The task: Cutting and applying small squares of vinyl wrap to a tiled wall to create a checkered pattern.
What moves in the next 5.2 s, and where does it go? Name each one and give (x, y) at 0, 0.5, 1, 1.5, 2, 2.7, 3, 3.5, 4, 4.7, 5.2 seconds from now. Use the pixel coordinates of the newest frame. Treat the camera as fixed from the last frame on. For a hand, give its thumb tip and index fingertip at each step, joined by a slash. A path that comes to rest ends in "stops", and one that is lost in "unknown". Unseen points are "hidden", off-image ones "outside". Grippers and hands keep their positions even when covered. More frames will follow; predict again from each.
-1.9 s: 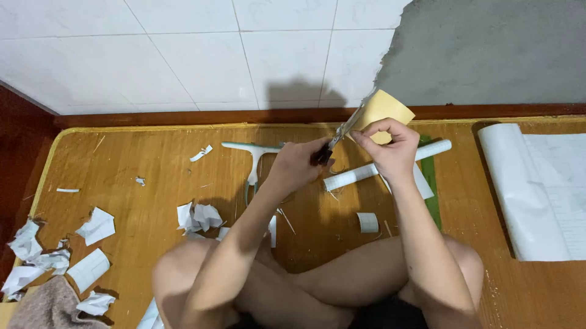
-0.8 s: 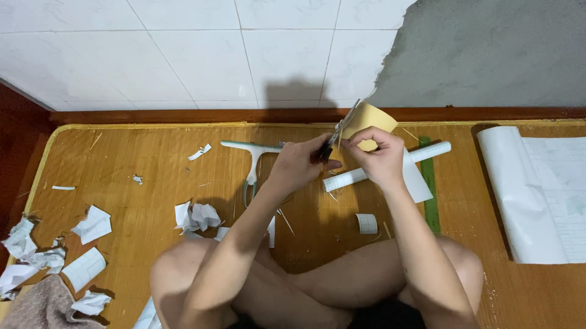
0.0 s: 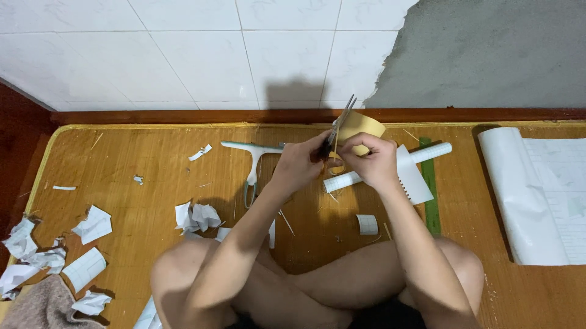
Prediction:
black and orange handled scissors: (333, 134) (321, 134) (304, 128) (303, 132) (342, 151) (341, 150) (339, 150) (338, 147) (319, 179) (332, 230) (332, 230)
yellow vinyl square with white backing: (360, 129) (350, 134) (352, 151) (352, 137) (379, 127) (377, 128) (374, 129) (366, 135) (379, 132) (368, 152) (353, 162)
left hand: (326, 165)/(334, 130) (338, 156)/(326, 122) (324, 144)/(319, 123) (332, 142)/(322, 131) (341, 177)/(339, 146) (336, 174)/(340, 146) (344, 176)/(338, 145) (338, 172)/(339, 139) (306, 189)/(309, 180) (331, 168)/(331, 166) (337, 160)/(335, 150)
right hand: (341, 151)/(341, 150) (338, 157)/(337, 156) (353, 177)/(349, 168) (344, 156)/(350, 134) (359, 142)/(373, 120) (359, 141)/(369, 124) (357, 143)/(365, 127) (350, 149)/(355, 136) (369, 136)/(404, 103) (365, 158)/(373, 122) (353, 177)/(351, 156)

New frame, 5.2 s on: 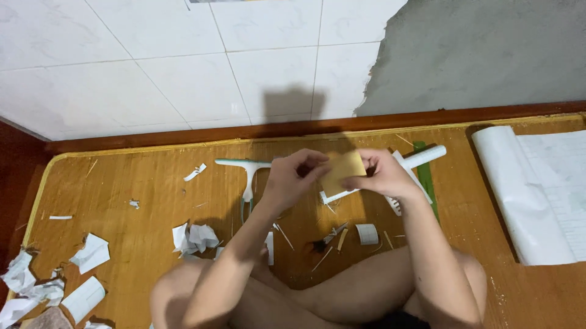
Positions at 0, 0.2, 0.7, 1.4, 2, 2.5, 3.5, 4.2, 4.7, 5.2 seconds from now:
black and orange handled scissors: (327, 239) (327, 239) (329, 232) (341, 168) (341, 167) (340, 166) (339, 165) (340, 163) (325, 150) (321, 221)
yellow vinyl square with white backing: (342, 171) (348, 165) (410, 133) (430, 133) (403, 143) (399, 146) (388, 150) (384, 154) (385, 145) (401, 131)
left hand: (327, 170)/(324, 160) (318, 160)/(323, 158) (316, 245)/(322, 234) (327, 189)/(332, 168) (331, 188)/(335, 162) (330, 188)/(335, 163) (328, 185)/(334, 160) (329, 183)/(334, 158) (318, 177)/(319, 158) (302, 220)/(307, 218)
right hand: (345, 186)/(341, 165) (351, 177)/(350, 164) (398, 137)/(415, 126) (416, 132)/(436, 124) (392, 143)/(411, 129) (387, 145)/(408, 121) (377, 152)/(399, 120) (366, 156)/(390, 121) (377, 145)/(390, 123) (426, 133)/(409, 113)

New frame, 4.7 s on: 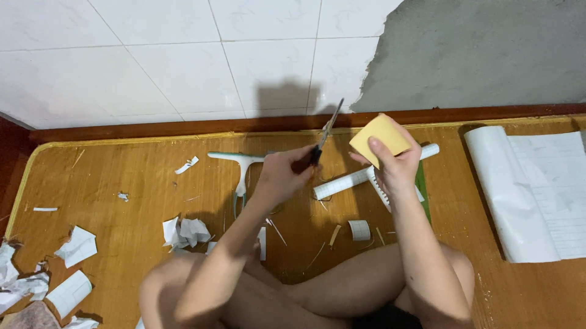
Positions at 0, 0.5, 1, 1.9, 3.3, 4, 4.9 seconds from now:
black and orange handled scissors: (320, 143) (313, 216) (312, 217) (306, 219) (306, 219) (315, 189) (328, 174)
yellow vinyl square with white backing: (380, 140) (396, 126) (383, 126) (346, 157) (369, 161) (384, 147) (379, 157)
left hand: (312, 172)/(314, 152) (294, 215)/(299, 213) (296, 208)/(299, 209) (333, 162)/(327, 145) (291, 208)/(295, 207) (299, 203)/(302, 187) (310, 201)/(320, 165)
right hand: (372, 140)/(385, 118) (421, 128)/(404, 108) (384, 136)/(396, 128) (363, 159)/(361, 162) (359, 165)/(376, 141) (366, 157)/(381, 141) (362, 168)/(374, 154)

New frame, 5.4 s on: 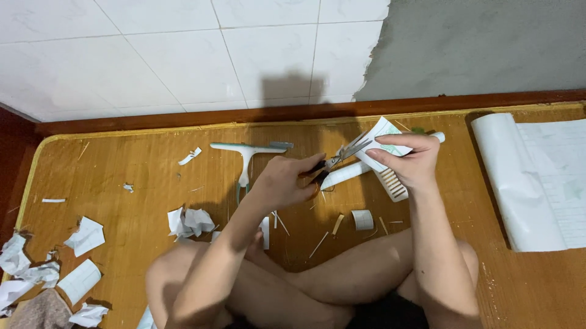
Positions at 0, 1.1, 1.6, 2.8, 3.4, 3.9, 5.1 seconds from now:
black and orange handled scissors: (331, 162) (328, 162) (325, 162) (325, 161) (327, 158) (328, 155) (309, 207)
yellow vinyl square with white backing: (382, 143) (378, 144) (374, 145) (365, 148) (363, 149) (361, 149) (340, 149)
left hand: (313, 187)/(324, 155) (311, 186)/(323, 154) (308, 184)/(321, 154) (310, 182)/(321, 154) (315, 183)/(325, 153) (314, 180)/(325, 153) (324, 154)/(321, 153)
right hand: (363, 156)/(375, 141) (362, 156)/(372, 141) (359, 156)/(369, 145) (354, 158)/(359, 149) (352, 159)/(357, 152) (353, 160)/(358, 148) (366, 164)/(369, 151)

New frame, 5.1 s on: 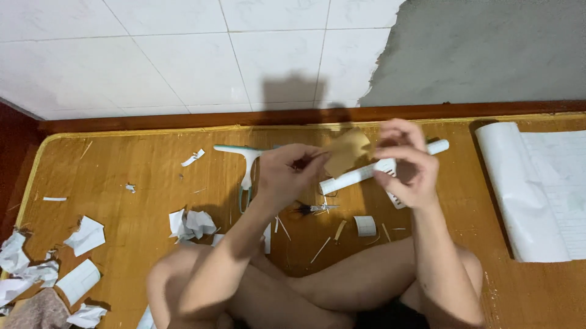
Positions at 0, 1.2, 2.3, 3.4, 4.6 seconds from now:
yellow vinyl square with white backing: (344, 152) (347, 188) (349, 191) (363, 234) (363, 238)
left hand: (328, 156)/(325, 155) (376, 227)/(374, 214) (380, 231)/(380, 219) (370, 222)/(370, 216) (367, 225)/(370, 223)
right hand: (369, 167)/(372, 154) (373, 231)/(372, 220) (378, 235)/(378, 225) (373, 236)/(376, 223) (374, 239)/(377, 227)

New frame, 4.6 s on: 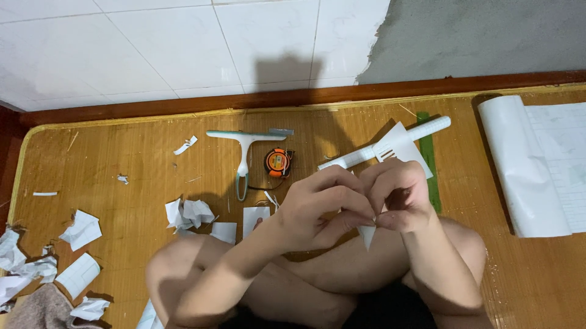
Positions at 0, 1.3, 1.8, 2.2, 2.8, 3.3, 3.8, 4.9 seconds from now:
left hand: (371, 216)/(374, 214) (364, 210)/(363, 216) (364, 210)/(368, 221) (362, 212)/(365, 223) (365, 212)/(368, 224) (362, 206)/(372, 224) (358, 203)/(368, 223) (367, 212)/(370, 225)
right hand: (379, 229)/(381, 216) (366, 223)/(375, 217) (375, 230)/(379, 222) (369, 230)/(375, 223) (374, 233)/(378, 225) (373, 228)/(378, 221) (373, 228)/(377, 220) (374, 235)/(379, 225)

